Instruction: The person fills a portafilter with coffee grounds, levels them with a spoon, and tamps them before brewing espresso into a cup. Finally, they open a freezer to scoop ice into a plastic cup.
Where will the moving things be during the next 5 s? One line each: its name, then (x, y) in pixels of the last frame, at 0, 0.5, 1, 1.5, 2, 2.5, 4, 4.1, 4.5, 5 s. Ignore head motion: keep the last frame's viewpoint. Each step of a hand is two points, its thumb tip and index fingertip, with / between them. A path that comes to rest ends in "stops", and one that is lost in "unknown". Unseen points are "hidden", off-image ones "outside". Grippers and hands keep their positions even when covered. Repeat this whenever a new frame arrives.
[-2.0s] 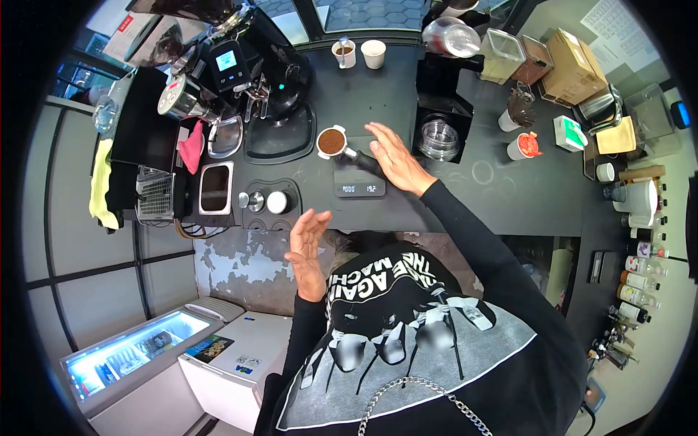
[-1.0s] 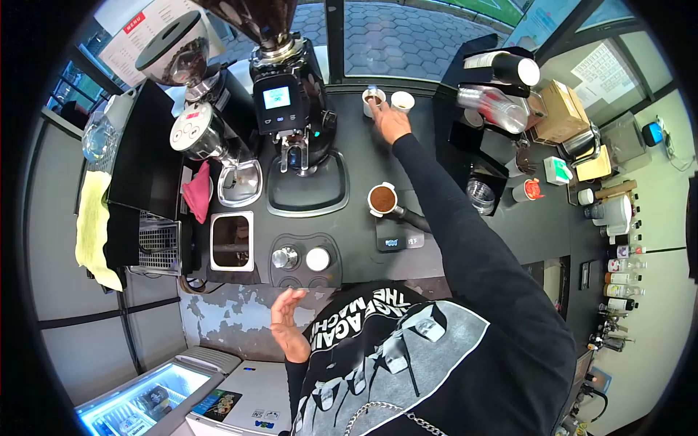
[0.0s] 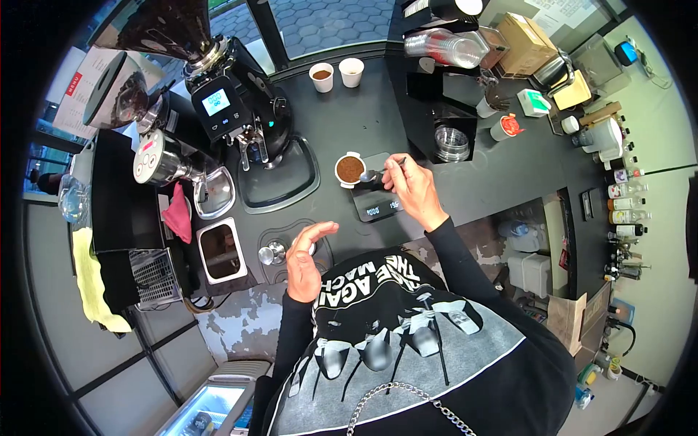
small metal spoon: (380, 172) (379, 168) (381, 159) stops
left hand: (300, 255)/(330, 225) (302, 270)/(326, 235) (303, 272)/(331, 235) (297, 273)/(325, 237) (294, 273)/(322, 237) (298, 270)/(327, 235) (297, 277)/(326, 242) stops
right hand: (390, 164)/(388, 166) (387, 159)/(383, 162) (397, 152)/(389, 157) (392, 154)/(387, 156) (394, 153)/(387, 158) (394, 151)/(387, 156) (394, 150)/(388, 155) (394, 150)/(387, 156) (388, 153)/(384, 157) (394, 147)/(388, 154)

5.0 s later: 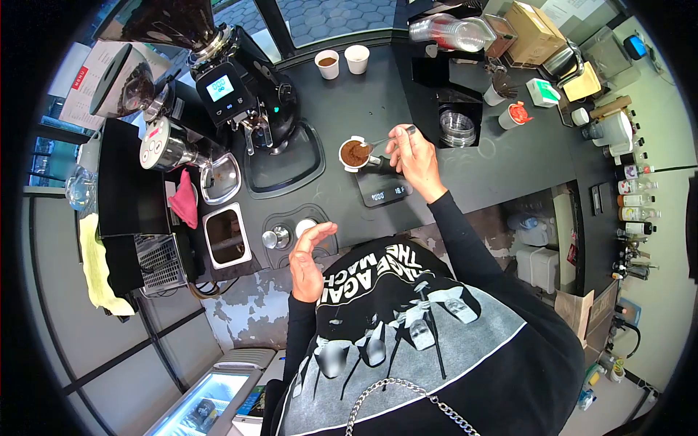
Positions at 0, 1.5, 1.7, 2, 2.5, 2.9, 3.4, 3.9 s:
portafilter with black handle: (362, 158) (362, 158) (362, 158) (362, 158) (359, 163) (361, 228) (342, 277) (324, 271)
small metal spoon: (381, 142) (324, 56) stops
left hand: (296, 257)/(328, 225) (223, 289)/(250, 259) (216, 287)/(242, 256) (226, 277)/(252, 245) (340, 175)/(320, 155) (383, 240)/(351, 205) (319, 321)/(307, 294) (321, 293)/(345, 284)
right hand: (397, 130)/(391, 137) (332, 66)/(323, 55) (338, 71)/(319, 58) (367, 109)/(361, 89) (373, 178)/(377, 161) (386, 227)/(374, 208) (362, 284)/(356, 264) (321, 297)/(329, 279)

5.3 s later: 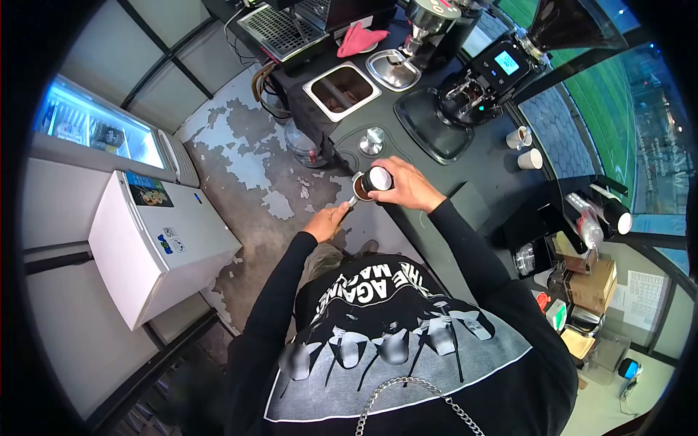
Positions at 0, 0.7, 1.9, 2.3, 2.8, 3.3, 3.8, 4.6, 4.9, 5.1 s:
white-topped round coffee distributor: (378, 179) (366, 183) (363, 184) (363, 182) (366, 184) (365, 183) (365, 182) (364, 184) (364, 183) (359, 184)
right hand: (375, 195)/(377, 166) (364, 199)/(367, 168) (355, 198)/(370, 174) (346, 192)/(373, 174) (359, 187)/(382, 169) (352, 195)/(377, 178) (355, 188)/(375, 172) (353, 188)/(380, 180) (358, 190)/(375, 174) (355, 196)/(362, 174)

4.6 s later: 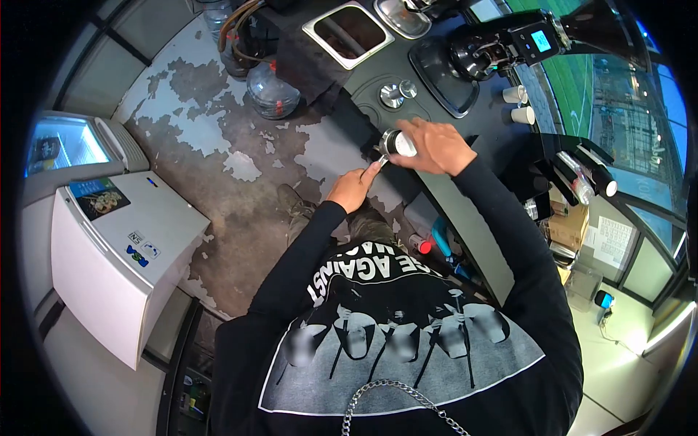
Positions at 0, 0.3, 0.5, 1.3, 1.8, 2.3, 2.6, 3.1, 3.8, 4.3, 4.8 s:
portafilter with black handle: (386, 155) (385, 157) (385, 156) (385, 156) (387, 152) (387, 153) (381, 113) (342, 6) (341, 52) (363, 150) (376, 157)
white-topped round coffee distributor: (402, 144) (399, 143) (397, 144) (401, 146) (445, 113) (426, 125) (430, 125) (436, 125) (436, 125) (433, 127) (417, 148)
left hand: (375, 163)/(363, 185) (375, 164)/(365, 183) (376, 164)/(365, 184) (376, 164)/(364, 187) (375, 163)/(364, 189) (373, 166)/(361, 190) (377, 142)/(361, 158) (354, 41)/(344, 50) (342, 88)/(327, 98) (354, 177)/(339, 183) (368, 182)/(358, 181)
right hand: (393, 149)/(416, 139) (393, 151)/(407, 132) (392, 158)/(397, 132) (396, 161)/(412, 132) (438, 131)/(448, 108) (418, 144)/(427, 114) (411, 82)/(415, 54) outside/(359, 4) (399, 15)/(391, 18) (414, 144)/(423, 113) (407, 168)/(402, 134)

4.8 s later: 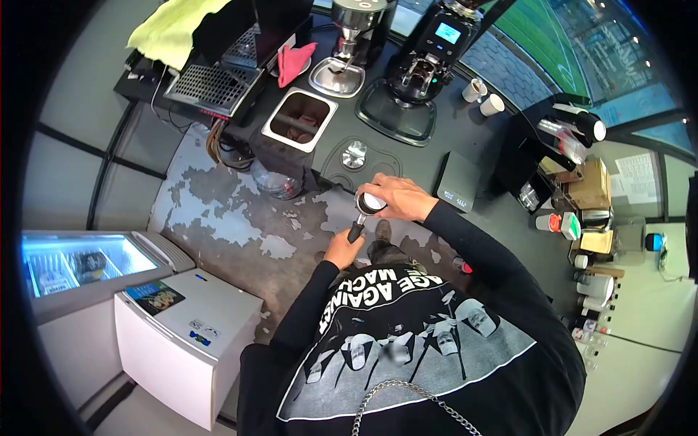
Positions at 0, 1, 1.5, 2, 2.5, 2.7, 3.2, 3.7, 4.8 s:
portafilter with black handle: (363, 213) (363, 211) (365, 211) (364, 210) (366, 210) (365, 211) (337, 208) (335, 195) (342, 197)
white-topped round coffee distributor: (373, 201) (369, 201) (370, 200) (371, 201) (389, 166) (386, 170) (386, 170) hidden (384, 167)
shiny metal tamper: (354, 155) (354, 155) (354, 155) (354, 155) (354, 155) (354, 155) (354, 155) (353, 155) (334, 182)
left hand: (363, 236)/(357, 238) (364, 237)/(356, 240) (364, 237)/(356, 240) (363, 237)/(357, 241) (362, 237)/(354, 241) (362, 239)/(355, 242) (339, 235)/(333, 241) (331, 223)/(324, 229) (340, 223)/(335, 227)
right hand: (380, 217)/(362, 192) (368, 216)/(371, 186) (367, 216)/(383, 189) (377, 217)/(369, 188) (391, 182)/(390, 156) (390, 185)/(384, 161) (389, 187)/(380, 160) (353, 166)/(359, 144) (333, 185)/(339, 174)

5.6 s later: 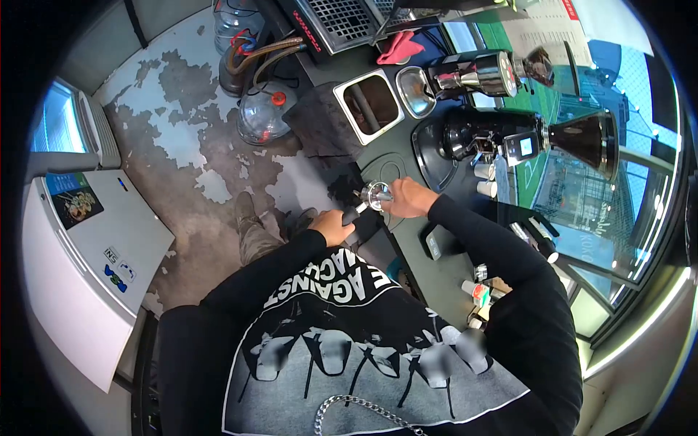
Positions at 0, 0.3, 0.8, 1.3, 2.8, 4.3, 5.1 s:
portafilter with black handle: (366, 203) (367, 204) (365, 206) (365, 206) (307, 210) (171, 30) outside
shiny metal tamper: (381, 196) (380, 197) (378, 195) (377, 195) (399, 175) stops
left hand: (352, 226)/(341, 222) (352, 228)/(343, 226) (350, 227)/(341, 226) (350, 227)/(342, 224) (326, 240)/(321, 251) (184, 64)/(177, 82) outside
right hand: (383, 206)/(397, 195) (382, 205)/(394, 201) (382, 204)/(390, 204) (381, 205)/(392, 206) (346, 208)/(341, 202) (192, 14)/(200, 14) outside

